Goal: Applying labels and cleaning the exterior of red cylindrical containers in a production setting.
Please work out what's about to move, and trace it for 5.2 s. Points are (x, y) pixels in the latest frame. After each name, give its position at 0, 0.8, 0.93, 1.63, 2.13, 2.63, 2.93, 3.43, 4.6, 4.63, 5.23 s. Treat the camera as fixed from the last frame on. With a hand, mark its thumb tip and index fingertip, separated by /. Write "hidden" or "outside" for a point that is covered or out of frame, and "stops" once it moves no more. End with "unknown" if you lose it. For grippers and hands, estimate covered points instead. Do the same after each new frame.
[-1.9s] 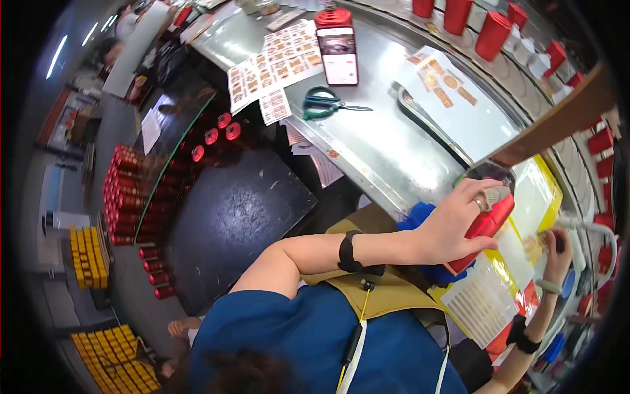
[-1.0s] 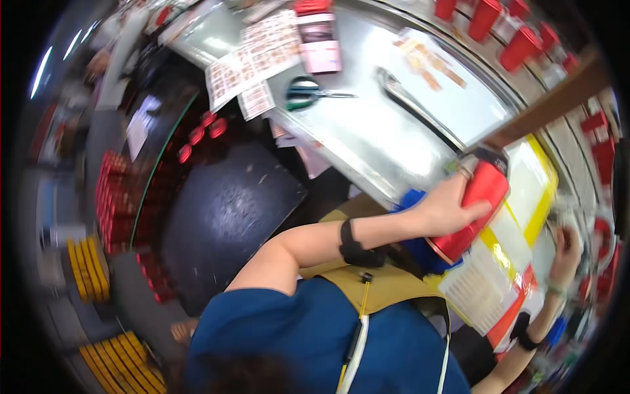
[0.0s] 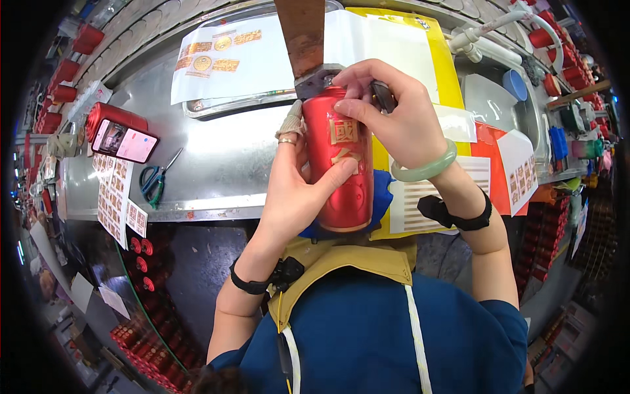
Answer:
dark green scraper card: (383, 97) (381, 98) (381, 98) (382, 98) (383, 98) (383, 98) (383, 99) (395, 89) (387, 117) (390, 126) (354, 81)
left hand: (349, 164)/(312, 107) (348, 165)/(315, 112) (349, 166)/(317, 114) (354, 161)/(322, 127) (351, 163)/(313, 111) (348, 160)/(312, 109) (348, 160)/(312, 109) (349, 151)/(313, 107) (329, 109)/(319, 90) (330, 109)/(320, 90) (344, 136)/(319, 99)
right hand: (347, 105)/(341, 86) (345, 105)/(338, 88) (344, 106)/(338, 88) (342, 107)/(338, 90) (342, 107)/(338, 90) (342, 106)/(338, 90) (342, 107)/(338, 90) (352, 91)/(351, 80) (353, 92)/(352, 92) (356, 90)/(352, 90) (377, 83)/(338, 53)

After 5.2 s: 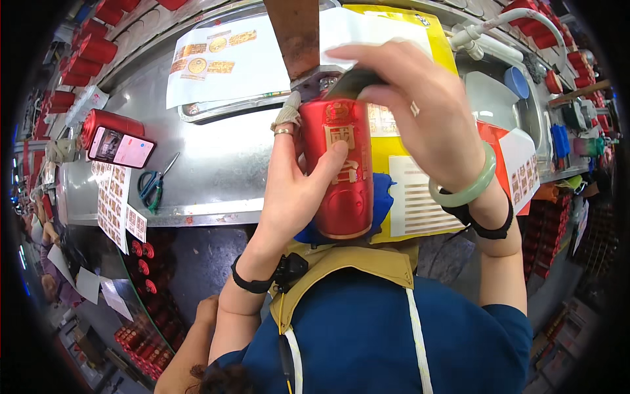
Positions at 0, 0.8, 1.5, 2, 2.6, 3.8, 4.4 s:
dark green scraper card: (352, 84) (402, 135) (391, 138) (391, 142) hidden hidden (371, 33)
gold Chinese-character decal: (341, 148) (322, 142) (343, 143) (342, 141) (344, 144) (333, 134) (341, 145)
left hand: (343, 140)/(316, 100) (354, 152)/(319, 114) (305, 147)/(295, 114) (336, 158)/(316, 119) (301, 180)/(298, 140) (258, 169)/(304, 137) (338, 207)/(318, 117)
right hand: (377, 85)/(335, 53) (367, 133)/(368, 109) (352, 148)/(358, 106) (350, 162)/(359, 106) (377, 120)/(346, 108) (344, 177)/(324, 167) (378, 36)/(376, 16)

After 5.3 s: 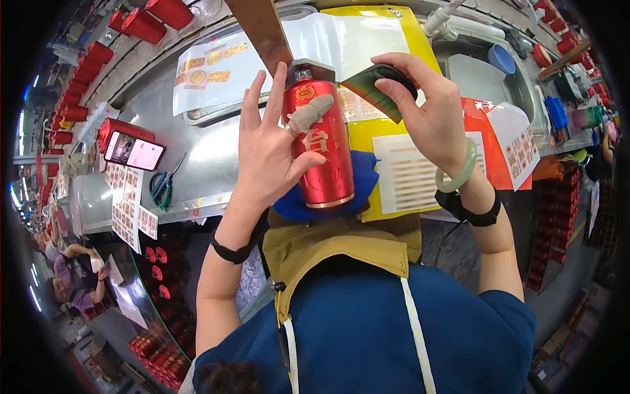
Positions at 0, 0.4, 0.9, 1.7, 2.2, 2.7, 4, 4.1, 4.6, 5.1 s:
dark green scraper card: (379, 89) (330, 74) (350, 47) (375, 17) (438, 87) (425, 107) (356, 113) (363, 119) hidden hidden
gold band decal with round medallion: (198, 78) (198, 78) (198, 78) (198, 78) (198, 78) (202, 78) (301, 129) (300, 130) (459, 73) (459, 79)
left hand: (337, 164)/(321, 106) (348, 216)/(320, 155) (329, 195)/(276, 149) (330, 196)/(290, 153) (255, 112)/(224, 92) (251, 84)/(227, 82) (275, 123)/(289, 74) (304, 128)/(315, 68) (293, 133)/(274, 56) (287, 143)/(283, 81)
right hand: (382, 85)/(380, 64) (341, 77)/(330, 63) (319, 107)/(296, 106) (378, 11)/outside (399, 87)/(408, 69) (396, 107)/(409, 109) (308, 150)/(304, 90) (324, 150)/(319, 113) (462, 62)/(461, 64) (463, 81)/(468, 76)

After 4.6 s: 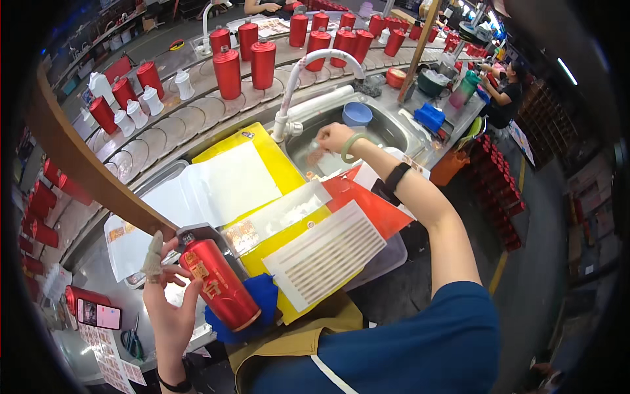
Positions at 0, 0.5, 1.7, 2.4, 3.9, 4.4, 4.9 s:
gold band decal with round medallion: (315, 158) (321, 159) (222, 313) stops
left hand: (196, 284)/(160, 236) (195, 292)/(173, 252) (218, 316)/(204, 291) (208, 301)/(204, 281) (221, 306)/(206, 283) stops
right hand: (317, 144)/(319, 144) (328, 156)/(331, 148) (258, 284)/(266, 276) (257, 283)/(258, 281) stops

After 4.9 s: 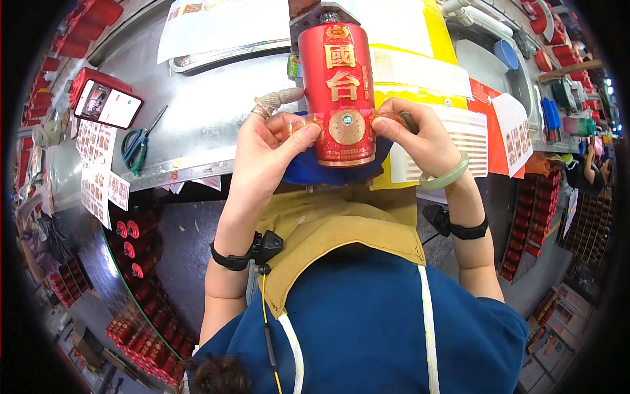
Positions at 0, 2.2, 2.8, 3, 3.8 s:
dark green scraper card: (408, 121) (406, 123) (412, 133) (396, 149) (397, 141)
gold Chinese-character decal: (341, 65) (308, 67) stops
gold band decal with round medallion: (346, 127) (319, 129) stops
left hand: (315, 129)/(300, 93) (353, 152)/(319, 89) (326, 127)/(304, 72) stops
right hand: (373, 126)/(370, 124) (375, 120)/(375, 105) (386, 114)/(384, 112) (390, 125)/(389, 113) (377, 119)/(389, 120)

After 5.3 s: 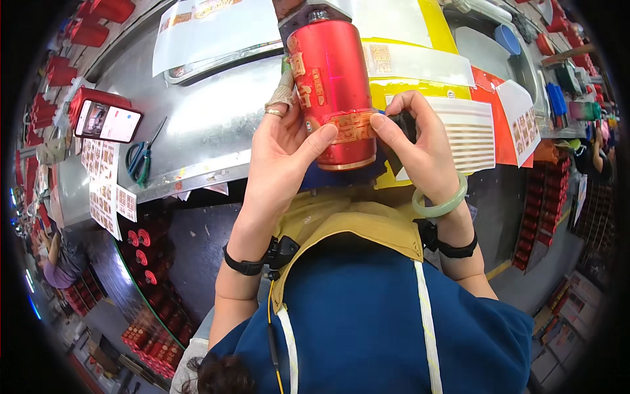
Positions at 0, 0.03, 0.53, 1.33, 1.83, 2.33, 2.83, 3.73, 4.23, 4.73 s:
dark green scraper card: (398, 136) (398, 136) (399, 135) (387, 126) (368, 116) (358, 78) (409, 117) (394, 132) stops
gold Chinese-character decal: (301, 75) (301, 75) (301, 75) (297, 75) (298, 75) (309, 70) stops
left hand: (336, 126)/(303, 74) (336, 126)/(302, 74) (340, 124)/(312, 81) (335, 126)/(297, 74) (336, 129)/(298, 73) (352, 163)/(295, 90) (348, 117)/(306, 60) (355, 125)/(312, 60) (355, 123)/(319, 75) (356, 132)/(320, 71)
right hand: (374, 120)/(388, 119) (373, 120)/(387, 119) (372, 120)/(387, 118) (393, 114)/(394, 94) (386, 105)/(382, 85) (366, 89)/(353, 74) (369, 115)/(373, 89) (354, 147)/(368, 95) (360, 148)/(370, 96) (352, 150)/(367, 92)

